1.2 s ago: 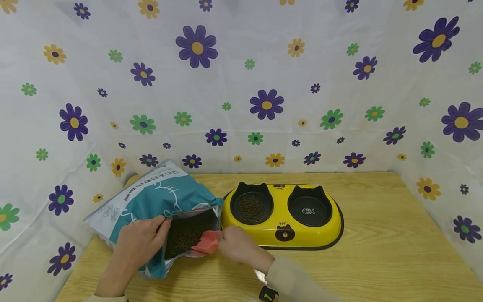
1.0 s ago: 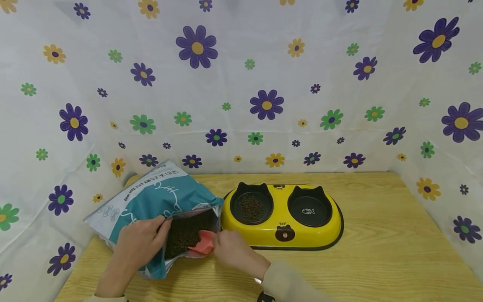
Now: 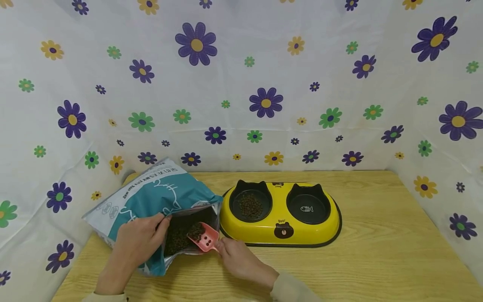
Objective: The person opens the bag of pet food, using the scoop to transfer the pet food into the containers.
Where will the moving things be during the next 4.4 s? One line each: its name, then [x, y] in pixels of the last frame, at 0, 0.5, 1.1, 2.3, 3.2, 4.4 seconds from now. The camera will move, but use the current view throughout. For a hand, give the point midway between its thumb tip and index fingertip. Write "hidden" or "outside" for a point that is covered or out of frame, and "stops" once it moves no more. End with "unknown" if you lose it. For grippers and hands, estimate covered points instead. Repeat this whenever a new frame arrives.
pink plastic scoop: [205, 237] [204, 237] [207, 238] [256, 205] [262, 197] [227, 230]
right hand: [211, 243] [211, 247] [214, 248] [258, 216] [261, 208] [237, 232]

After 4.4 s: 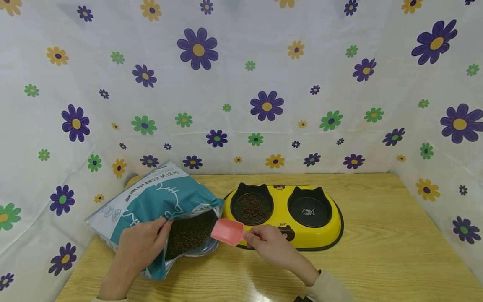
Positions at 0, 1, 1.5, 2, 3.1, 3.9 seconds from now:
pink plastic scoop: [229, 232] [210, 244] [204, 245] [205, 243] [207, 240] [209, 241]
right hand: [239, 235] [217, 239] [208, 243] [210, 244] [214, 247] [216, 250]

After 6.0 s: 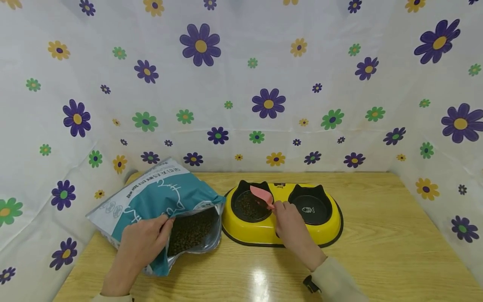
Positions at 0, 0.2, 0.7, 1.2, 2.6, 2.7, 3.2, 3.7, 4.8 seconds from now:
pink plastic scoop: [263, 197] [265, 194] [264, 198] [231, 229] [208, 241] [207, 240] [204, 239] [204, 239] [202, 233]
right hand: [265, 209] [269, 208] [265, 210] [237, 233] [216, 239] [215, 239] stops

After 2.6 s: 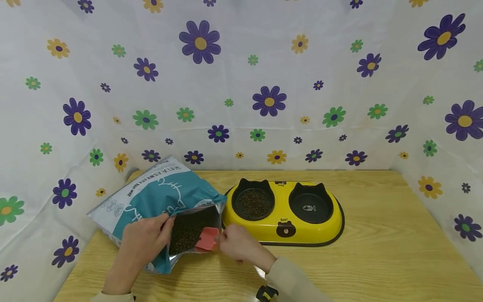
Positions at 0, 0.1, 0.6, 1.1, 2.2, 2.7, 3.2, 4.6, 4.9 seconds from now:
pink plastic scoop: [208, 239] [207, 238] [204, 237] [205, 237] [203, 232] [215, 236] [258, 208] [262, 195] [264, 193]
right hand: [216, 238] [216, 237] [210, 238] [210, 241] [213, 239] [228, 241] [260, 218] [262, 206] [265, 204]

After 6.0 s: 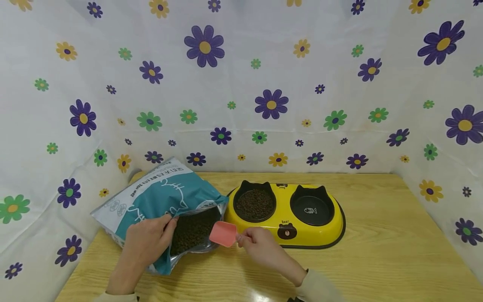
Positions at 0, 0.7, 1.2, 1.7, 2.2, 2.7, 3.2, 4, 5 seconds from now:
pink plastic scoop: [224, 234] [215, 236] [209, 237] [206, 236] [206, 235] [206, 236] [226, 227] [263, 200] [258, 199]
right hand: [231, 235] [221, 234] [215, 237] [212, 239] [212, 242] [217, 244] [234, 237] [262, 210] [258, 210]

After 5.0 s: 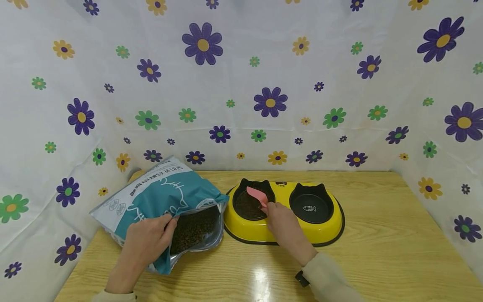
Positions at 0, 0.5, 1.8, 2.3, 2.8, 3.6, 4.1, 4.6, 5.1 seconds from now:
pink plastic scoop: [257, 197] [263, 191] [224, 232] [217, 239] [212, 237] [204, 236] [201, 236] [202, 235] [202, 230]
right hand: [258, 209] [263, 203] [234, 234] [228, 237] [220, 237] [211, 236] stops

